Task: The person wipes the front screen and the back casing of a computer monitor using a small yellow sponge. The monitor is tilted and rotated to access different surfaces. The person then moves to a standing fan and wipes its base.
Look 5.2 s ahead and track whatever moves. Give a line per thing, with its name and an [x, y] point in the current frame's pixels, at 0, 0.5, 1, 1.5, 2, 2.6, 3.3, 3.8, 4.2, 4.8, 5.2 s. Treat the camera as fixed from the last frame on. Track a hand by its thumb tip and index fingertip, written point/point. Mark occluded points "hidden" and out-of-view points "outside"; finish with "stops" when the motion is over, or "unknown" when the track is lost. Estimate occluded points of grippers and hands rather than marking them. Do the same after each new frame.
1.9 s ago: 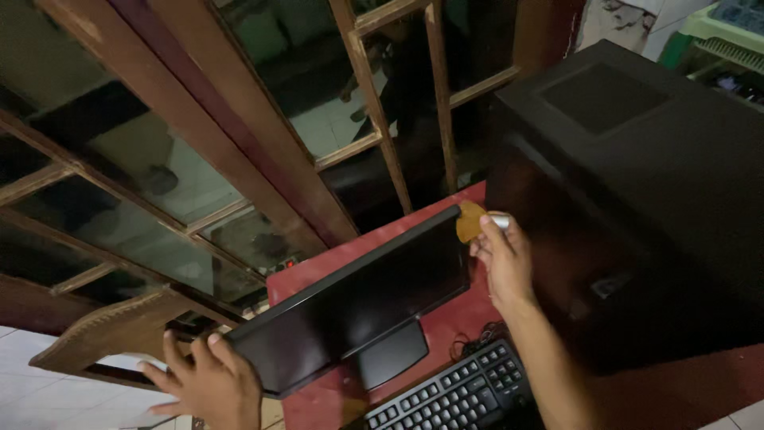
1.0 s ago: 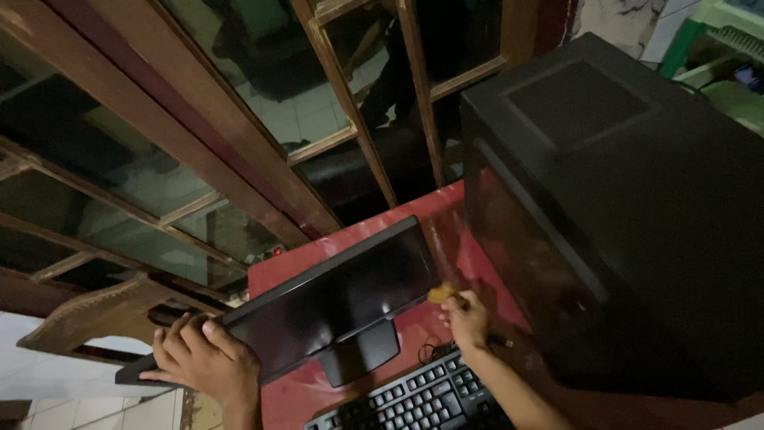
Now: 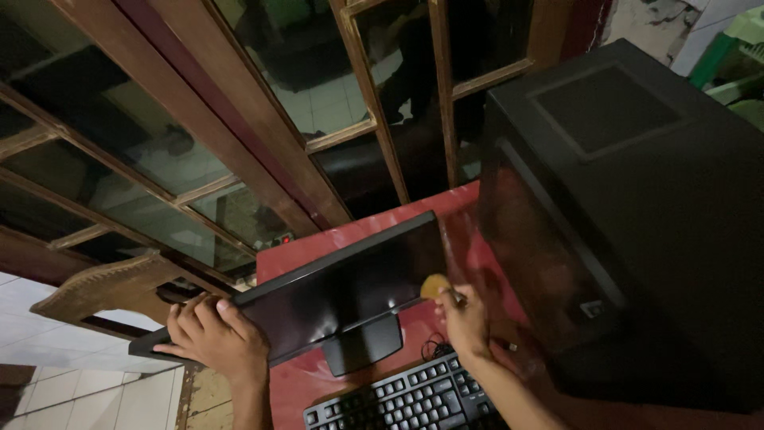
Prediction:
small yellow brush with silver handle: [442, 289] [438, 283] [438, 289] [440, 295] [446, 292] [454, 264] [436, 221] [402, 230] [410, 222] [458, 248] [455, 231]
right hand: [440, 286]/[442, 290] [436, 281]/[439, 285] [435, 288]/[439, 294] [437, 291]/[439, 297] [446, 286]/[449, 289] [454, 259]/[456, 261] [429, 223]/[442, 212] [401, 233]/[411, 219] [405, 227]/[415, 213] [454, 234]/[453, 241] [455, 224]/[453, 228]

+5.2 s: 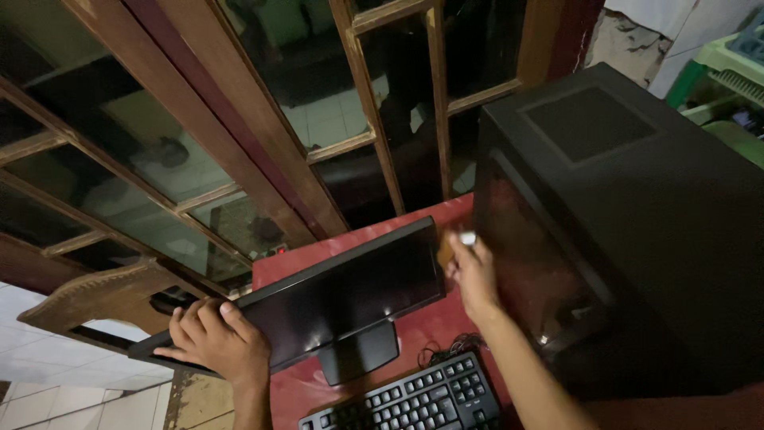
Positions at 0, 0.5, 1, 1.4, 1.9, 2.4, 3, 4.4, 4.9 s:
small yellow brush with silver handle: [454, 245] [454, 261] [455, 264] [453, 243] [451, 248] [449, 252] [438, 230] [368, 245] [370, 246]
black computer monitor: [327, 296] [328, 300] [329, 299] [327, 301] [325, 301] [326, 301] [329, 303] [319, 304] [315, 312]
left hand: [223, 304]/[222, 302] [224, 304]/[222, 302] [224, 302]/[222, 302] [224, 305]/[221, 306] [222, 305]/[221, 303] [224, 302]/[223, 301] [224, 302]/[220, 300] [228, 307]/[215, 299] [371, 258]/[352, 228]
right hand: [453, 237]/[451, 242] [456, 256]/[456, 260] [454, 262]/[452, 266] [454, 248]/[451, 246] [452, 250]/[450, 252] [449, 256]/[447, 254] [435, 236]/[442, 231] [366, 249]/[372, 240] [369, 248]/[367, 235]

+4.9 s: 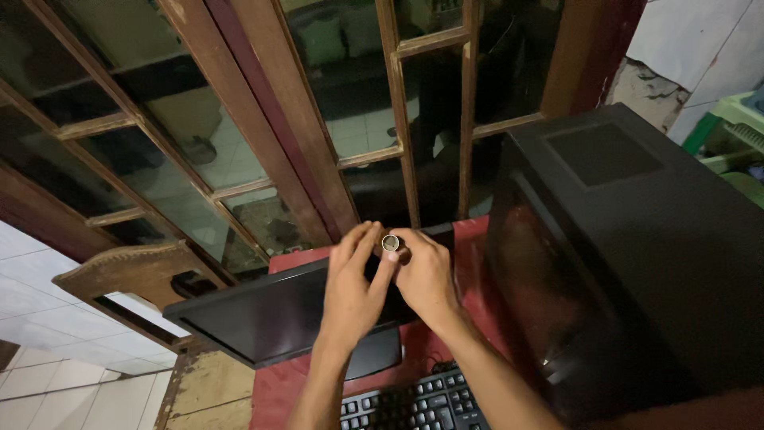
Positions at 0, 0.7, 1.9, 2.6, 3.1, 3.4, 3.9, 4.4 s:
small yellow brush with silver handle: [392, 245] [393, 237] [381, 249] [290, 264] [292, 266] [272, 274] [227, 295] [190, 323]
black computer monitor: [334, 300] [331, 300] [327, 303] [338, 301] [335, 303] [332, 303] [327, 310] [309, 327]
left hand: [392, 255]/[377, 226] [404, 238]/[395, 230] [386, 256]/[377, 249] [301, 267]/[281, 259] [300, 268]/[297, 263] [278, 280]/[264, 276] [238, 302]/[225, 295] [197, 322]/[179, 322]
right hand: [390, 247]/[390, 235] [434, 233]/[442, 210] [435, 238]/[430, 224] [435, 239]/[431, 228] [435, 239]/[431, 228] [436, 238]/[432, 227] [437, 236]/[431, 227] [314, 272]/[318, 256]

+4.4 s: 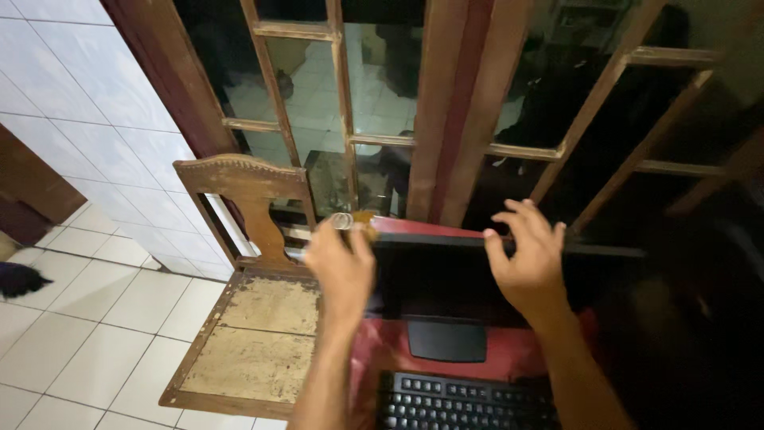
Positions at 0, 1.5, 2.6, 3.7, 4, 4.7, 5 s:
small yellow brush with silver handle: [351, 223] [354, 256] [351, 255] [382, 297] [388, 300] [355, 279] [351, 257]
black computer monitor: [460, 279] [455, 267] [456, 265] [450, 261] stops
left hand: [358, 226]/[343, 218] [356, 258]/[350, 256] [356, 256]/[347, 248] [378, 304]/[378, 301] [386, 307]/[387, 305] [357, 276]/[352, 274] [354, 252]/[351, 247]
right hand: [492, 231]/[499, 218] [460, 207]/[474, 209] [460, 208]/[473, 209] [458, 204]/[468, 204] stops

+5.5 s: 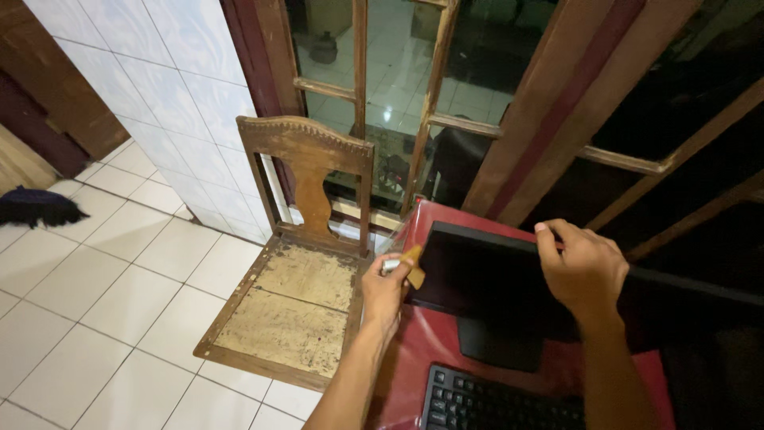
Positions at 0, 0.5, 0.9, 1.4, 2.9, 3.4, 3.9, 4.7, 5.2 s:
small yellow brush with silver handle: [405, 265] [409, 254] [405, 271] [406, 277] [419, 257] [415, 249] [408, 264] [443, 227] [520, 242]
black computer monitor: [525, 287] [529, 288] [529, 288] [533, 289] [530, 288] [533, 286] [533, 284] [540, 289] [553, 291]
left hand: [412, 257]/[406, 253] [416, 246]/[410, 240] [413, 263]/[408, 255] [412, 272]/[408, 265] [420, 264]/[410, 260] [419, 252]/[412, 246] [413, 264]/[406, 260] [445, 233]/[435, 215] [515, 253]/[515, 230]
right hand: [545, 227]/[548, 229] [544, 227]/[547, 228] [544, 226]/[548, 228] [546, 228]/[548, 229] [542, 230]/[547, 231] [548, 228]/[550, 231] [548, 226]/[549, 228] [548, 228]/[548, 228] [516, 253]/[528, 229]

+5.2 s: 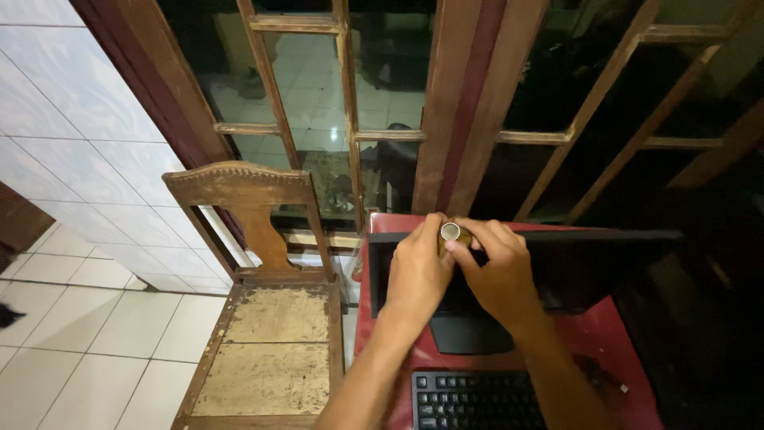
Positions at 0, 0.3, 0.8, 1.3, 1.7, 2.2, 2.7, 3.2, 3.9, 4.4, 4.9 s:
small yellow brush with silver handle: [451, 235] [460, 236] [487, 246] [518, 246] [516, 247] [554, 237] [538, 238] [501, 250] [553, 244] [517, 252] [509, 251]
left hand: [450, 246]/[444, 225] [452, 254]/[446, 221] [416, 225]/[394, 214] [393, 228]/[383, 221] [391, 230]/[384, 225] [389, 232]/[382, 229] [391, 230]/[383, 230] [391, 234]/[385, 236] stops
right hand: [450, 246]/[455, 222] [459, 240]/[465, 226] [487, 244]/[494, 234] [517, 239]/[528, 230] [518, 244]/[526, 234] [543, 232]/[553, 226] [531, 233]/[540, 226] [504, 248]/[514, 238] [548, 237]/[558, 230] [516, 253]/[528, 240] [509, 257]/[519, 241]

